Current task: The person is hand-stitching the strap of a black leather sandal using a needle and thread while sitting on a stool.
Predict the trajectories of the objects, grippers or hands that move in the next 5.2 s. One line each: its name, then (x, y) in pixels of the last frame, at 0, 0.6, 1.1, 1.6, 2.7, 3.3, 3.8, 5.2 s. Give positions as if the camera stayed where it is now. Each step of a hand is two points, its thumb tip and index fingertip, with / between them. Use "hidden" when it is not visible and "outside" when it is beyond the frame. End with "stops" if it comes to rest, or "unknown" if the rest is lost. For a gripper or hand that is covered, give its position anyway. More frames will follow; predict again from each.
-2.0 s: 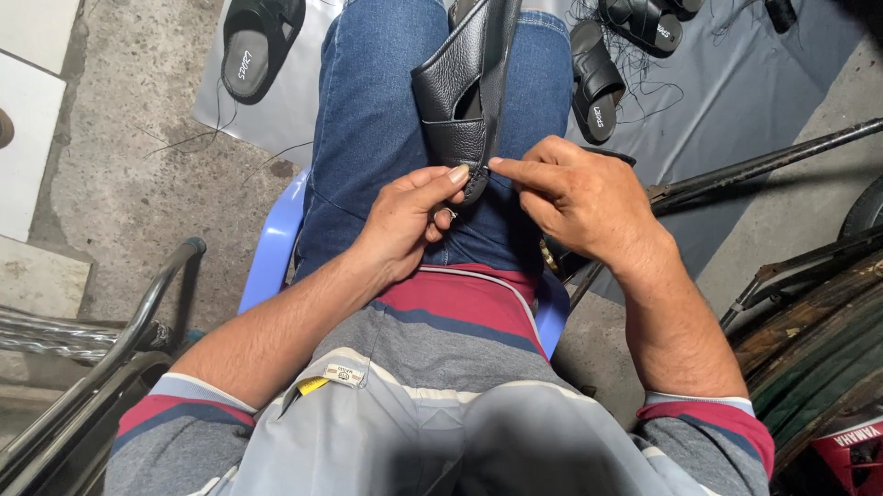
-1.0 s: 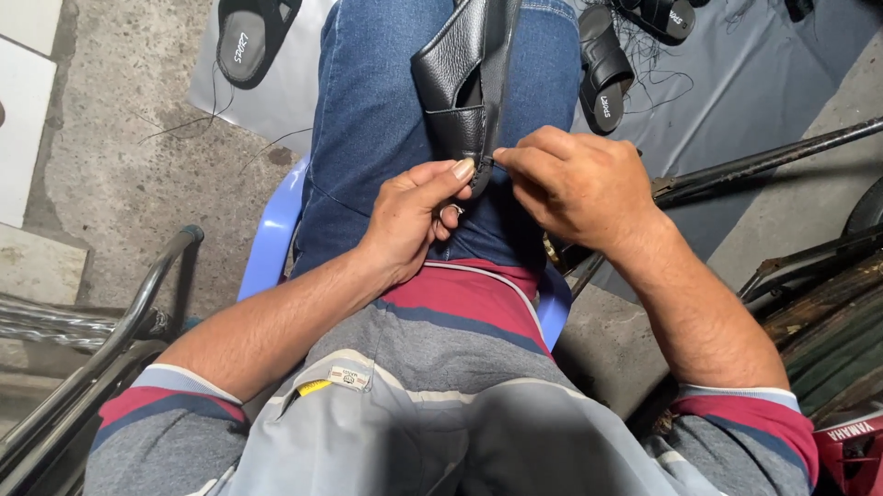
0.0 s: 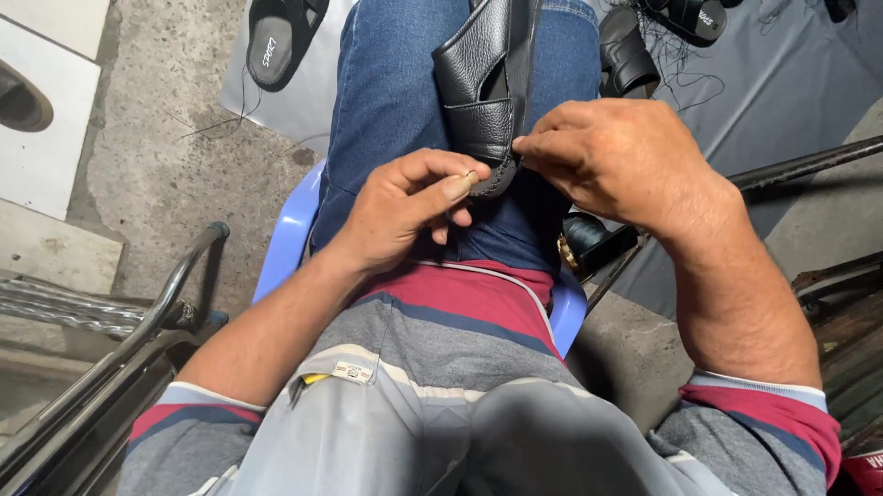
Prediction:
brass-handled stitching awl: hidden hidden hidden (601, 182) hidden (633, 149) (559, 177) (498, 162)
black stitching thread: hidden hidden hidden (529, 153) (547, 170) (529, 167) (508, 164) hidden
left hand: (466, 188)/(475, 181) (476, 171)/(449, 158) (478, 175)/(508, 132) (507, 168)/(515, 154) (459, 207)/(466, 186) (453, 265)/(477, 281) (476, 184)/(472, 166) (473, 177)/(469, 177)
right hand: (532, 157)/(529, 159) (538, 153)/(523, 144) (576, 181)/(534, 143) (566, 196)/(554, 119) outside (595, 147)/(595, 135) (523, 169)/(522, 163) (541, 183)/(507, 157)

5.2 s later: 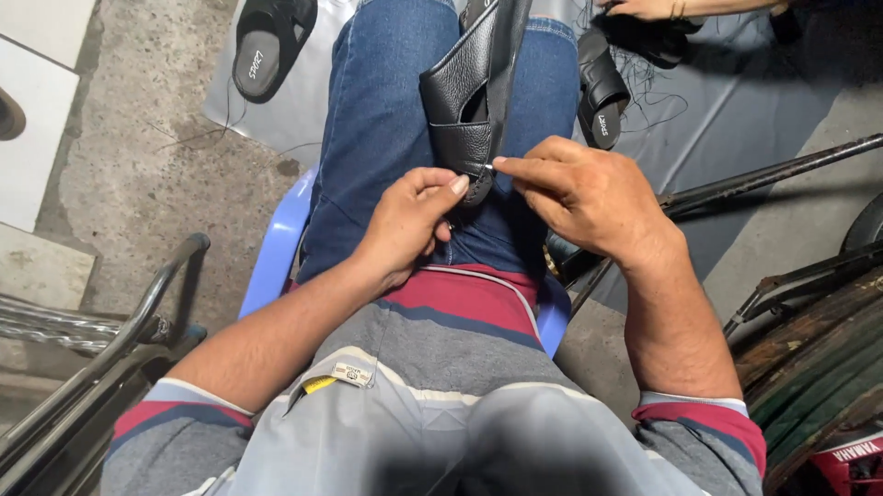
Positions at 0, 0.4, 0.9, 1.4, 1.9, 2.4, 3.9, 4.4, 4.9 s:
brass-handled stitching awl: (488, 167) (487, 164) (488, 165) hidden hidden hidden hidden hidden (545, 179)
black stitching thread: hidden hidden hidden hidden hidden hidden hidden (528, 156) (500, 176)
left hand: (464, 181)/(459, 182) (471, 172)/(471, 177) (472, 173)/(472, 175) (477, 174)/(476, 171) (478, 176)/(476, 173) (479, 177)/(479, 173) (476, 181)/(460, 169) (485, 189)/(490, 137) (484, 183)/(495, 171)
right hand: (529, 186)/(497, 162) (529, 180)/(497, 165) (531, 180)/(499, 165) (522, 177)/(501, 166) (520, 172)/(514, 174) (518, 169)/(517, 179) (511, 168)/(500, 158) (593, 163)/(544, 135) (510, 186)/(509, 180)

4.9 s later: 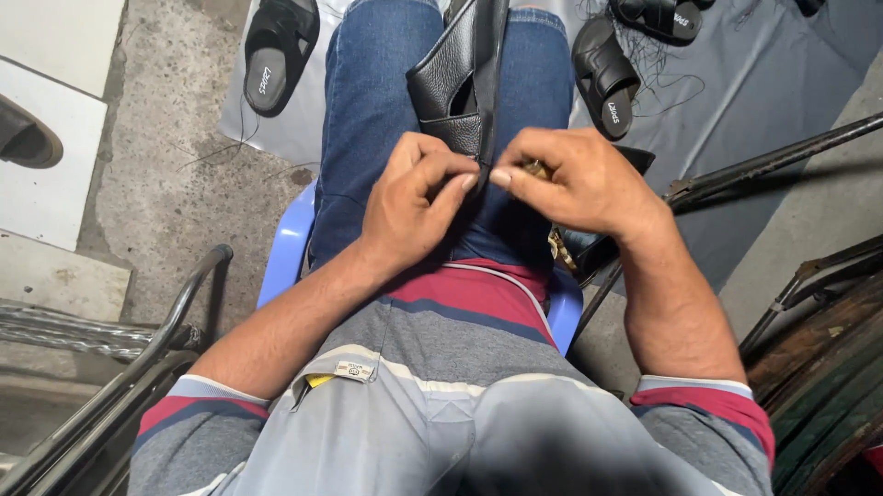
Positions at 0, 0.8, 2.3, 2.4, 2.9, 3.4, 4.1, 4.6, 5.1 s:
black leather cross-strap sandal: (461, 83) (456, 88) (461, 76) (465, 76) (506, 44) (406, 10) (537, 133) (528, 145) (539, 233)
brass-handled stitching awl: (531, 168) hidden (599, 68) (616, 24) (671, 85) (521, 202) (616, 297) (614, 277) (714, 225)
left hand: (470, 176)/(479, 164) (457, 211)/(474, 193) (440, 139)/(439, 167) (444, 142)/(440, 172) (379, 113)/(366, 107) outside (411, 166)/outside (403, 110)/outside (470, 274)/(502, 222)
right hand: (497, 178)/(495, 172) outside/(869, 110) (560, 49)/(554, 38) outside outside/(632, 11) (459, 212)/(470, 155) (527, 320)/(538, 225) (534, 300)/(536, 210) (633, 236)/(611, 200)

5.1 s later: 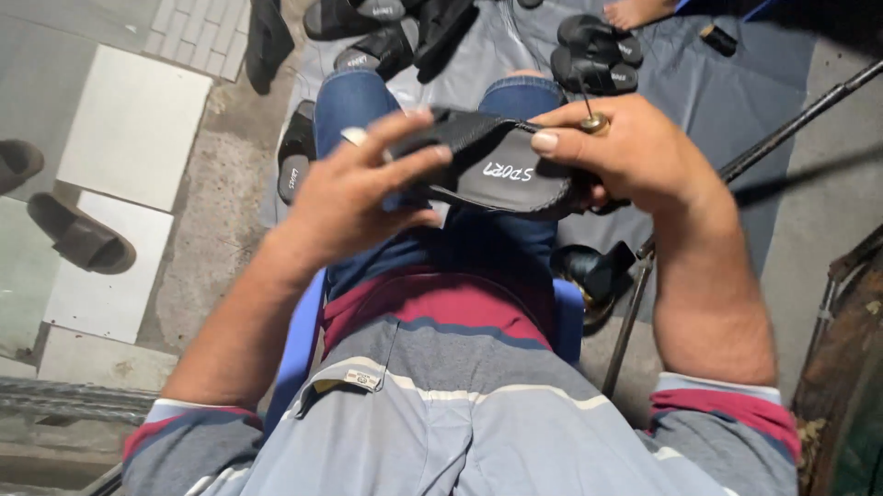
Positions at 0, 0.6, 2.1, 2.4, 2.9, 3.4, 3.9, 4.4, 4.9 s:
black leather cross-strap sandal: (476, 163) (441, 148) (430, 149) (433, 128) (426, 100) (435, 139) (426, 136) stops
brass-handled stitching awl: (592, 121) (494, 161) (483, 215) (504, 193) (475, 190) (616, 233) (455, 173) (450, 178) (447, 179)
black stitching thread: hidden (426, 189) (489, 134) (489, 134) hidden hidden hidden hidden hidden
left hand: (439, 218)/(443, 153) (414, 141)/(419, 156) (421, 200)/(431, 216) (434, 164)/(430, 182) (417, 140)/(413, 160) (433, 186)/(429, 203) (440, 189)/(438, 204) stops
right hand: (536, 141)/(523, 131) (469, 156)/(469, 148) (459, 221)/(461, 211) (478, 194)/(478, 183) (441, 197)/(447, 153) (585, 240)/(576, 226) (476, 185)/(461, 170) (477, 176)/(459, 174) (479, 177)/(455, 174)

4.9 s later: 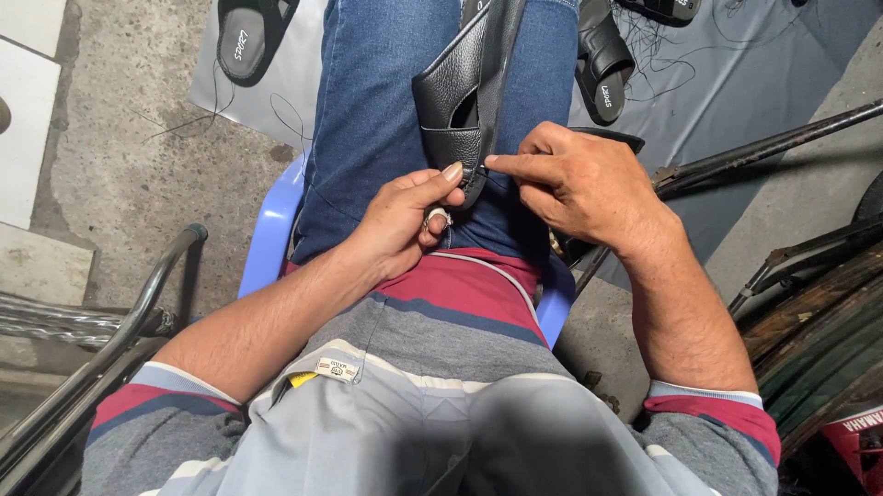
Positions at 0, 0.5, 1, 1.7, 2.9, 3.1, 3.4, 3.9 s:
left hand: (457, 169)/(456, 184) (466, 173)/(466, 183) (463, 173)/(467, 184) (420, 201)/(427, 195) (461, 185)/(431, 169) (463, 183)/(436, 165) (463, 188)/(442, 175) (457, 193)/(436, 167)
right hand: (523, 177)/(494, 165) (518, 189)/(491, 166) (513, 176)/(491, 162) (513, 168)/(515, 158) (519, 156)/(512, 152) (516, 161)/(506, 152) (503, 170)/(503, 157) (507, 172)/(507, 164)

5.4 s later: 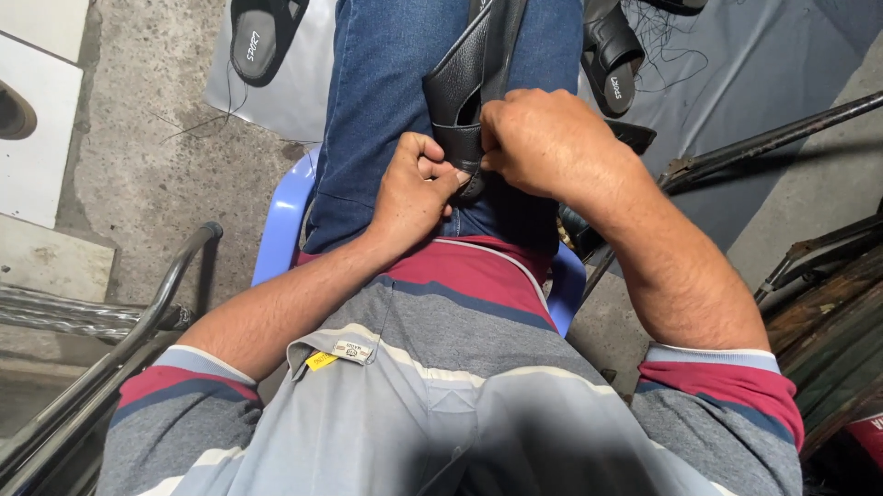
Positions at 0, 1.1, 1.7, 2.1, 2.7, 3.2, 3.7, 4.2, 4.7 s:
black leather cross-strap sandal: (469, 88) (478, 80) (475, 83) (472, 87) (481, 80) (481, 80) (482, 75) (478, 79) (481, 83)
black stitching thread: hidden hidden hidden hidden (465, 162) (474, 159) (484, 155) (503, 144) (525, 132)
left hand: (464, 174)/(438, 157) (423, 174)/(426, 166) (477, 179)/(474, 184) (475, 168)/(475, 169) (432, 175)/(441, 161) (444, 221)/(450, 220) (471, 169)/(465, 148) (487, 163)/(454, 147) (473, 167)/(497, 121)
right hand: (490, 164)/(496, 149) (551, 164)/(512, 135) (532, 169)/(503, 145) (527, 164)/(501, 152) (514, 149)/(515, 142) (526, 145)/(521, 143) (528, 136)/(523, 135) (521, 140)/(517, 140) (595, 135)/(554, 106)

